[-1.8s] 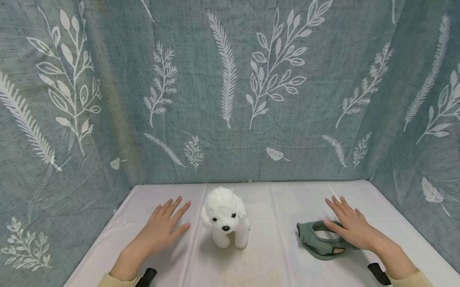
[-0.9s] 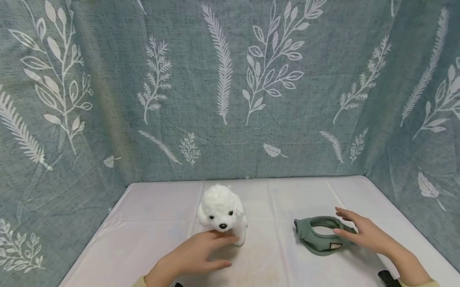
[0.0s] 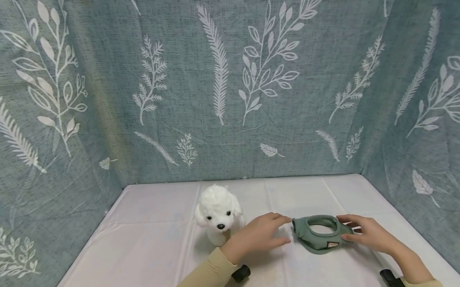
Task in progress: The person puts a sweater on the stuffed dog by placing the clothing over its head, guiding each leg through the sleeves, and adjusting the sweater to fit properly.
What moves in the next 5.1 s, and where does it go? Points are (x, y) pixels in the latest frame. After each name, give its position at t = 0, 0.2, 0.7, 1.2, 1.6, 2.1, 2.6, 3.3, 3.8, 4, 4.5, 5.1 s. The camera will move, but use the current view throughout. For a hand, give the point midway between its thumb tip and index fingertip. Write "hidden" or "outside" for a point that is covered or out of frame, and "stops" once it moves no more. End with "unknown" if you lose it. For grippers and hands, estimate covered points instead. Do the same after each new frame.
small green sweater: (321, 234) (321, 234) (322, 235) (319, 229) (308, 215) (270, 199) (235, 192) (215, 199) stops
left hand: (281, 227) (287, 225) (290, 225) (285, 219) (273, 205) (236, 189) (203, 180) (186, 186) (185, 197) (186, 199) (184, 212) (194, 219)
right hand: (324, 224) (325, 225) (324, 225) (324, 217) (315, 203) (281, 184) (247, 175) (223, 179) (226, 188) (228, 188) (239, 198) (225, 208)

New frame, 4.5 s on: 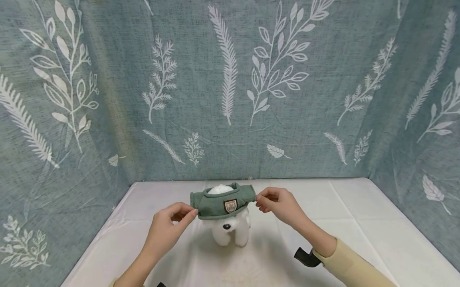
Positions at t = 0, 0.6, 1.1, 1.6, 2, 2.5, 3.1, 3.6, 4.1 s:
white stuffed dog: (228, 222) (228, 222) (228, 222) (228, 222) (228, 222) (228, 222) (218, 209) (220, 209) (224, 209)
small green sweater: (222, 203) (222, 202) (223, 206) (223, 214) (224, 218) (224, 218) (224, 221) (226, 221) (228, 223)
left hand: (191, 211) (200, 217) (203, 217) (199, 227) (203, 224) (187, 198) (208, 198) (206, 201) (206, 206)
right hand: (245, 199) (231, 208) (232, 217) (236, 225) (234, 225) (242, 204) (222, 198) (227, 199) (229, 202)

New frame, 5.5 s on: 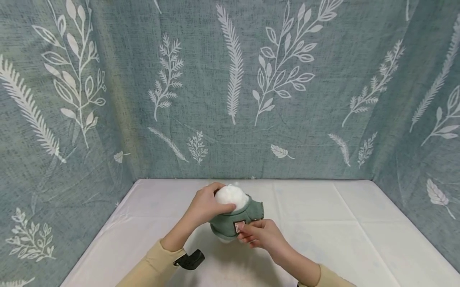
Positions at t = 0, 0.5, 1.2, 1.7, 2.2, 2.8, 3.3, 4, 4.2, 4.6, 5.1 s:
white stuffed dog: (233, 203) (234, 206) (233, 209) (233, 211) stops
small green sweater: (235, 219) (234, 222) (233, 227) (233, 231) (234, 234) (231, 231) stops
right hand: (229, 226) (231, 233) (229, 240) (229, 246) (229, 249) (226, 234) (235, 233) (245, 210) (247, 211) (246, 216) (241, 195)

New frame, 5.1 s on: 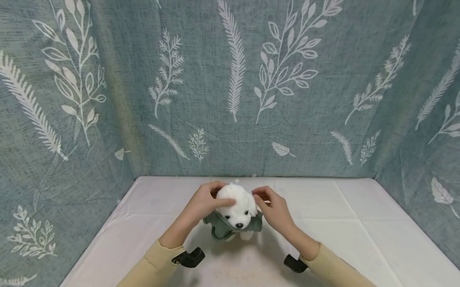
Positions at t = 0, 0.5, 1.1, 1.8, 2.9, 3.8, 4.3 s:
left hand: (225, 192) (210, 191) (201, 209) (204, 214) (203, 208) (201, 210) (199, 201)
right hand: (242, 193) (224, 190) (225, 193) (225, 193) (248, 206) (251, 204) (254, 201)

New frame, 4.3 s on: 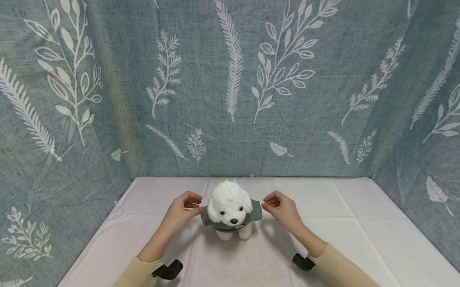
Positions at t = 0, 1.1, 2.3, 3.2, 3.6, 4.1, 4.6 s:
white stuffed dog: (231, 209) (231, 208) (241, 214) (241, 209) (239, 210) (237, 210) (242, 217)
small green sweater: (231, 224) (230, 225) (242, 227) (242, 217) (241, 217) (237, 212) (238, 211)
left hand: (197, 202) (209, 204) (216, 201) (213, 191) (214, 186) (215, 186) (218, 188)
right hand: (252, 201) (236, 204) (243, 201) (239, 204) (236, 205) (242, 203) (243, 208)

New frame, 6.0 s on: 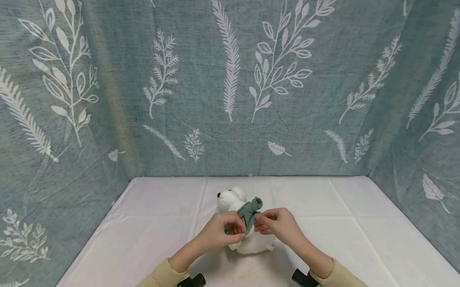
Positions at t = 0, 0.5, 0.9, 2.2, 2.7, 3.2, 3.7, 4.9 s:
left hand: (236, 230) (230, 211) (228, 214) (230, 218) (232, 221) (236, 221) (233, 230) (238, 229)
right hand: (244, 215) (244, 223) (244, 232) (241, 212) (242, 220) (244, 215) stops

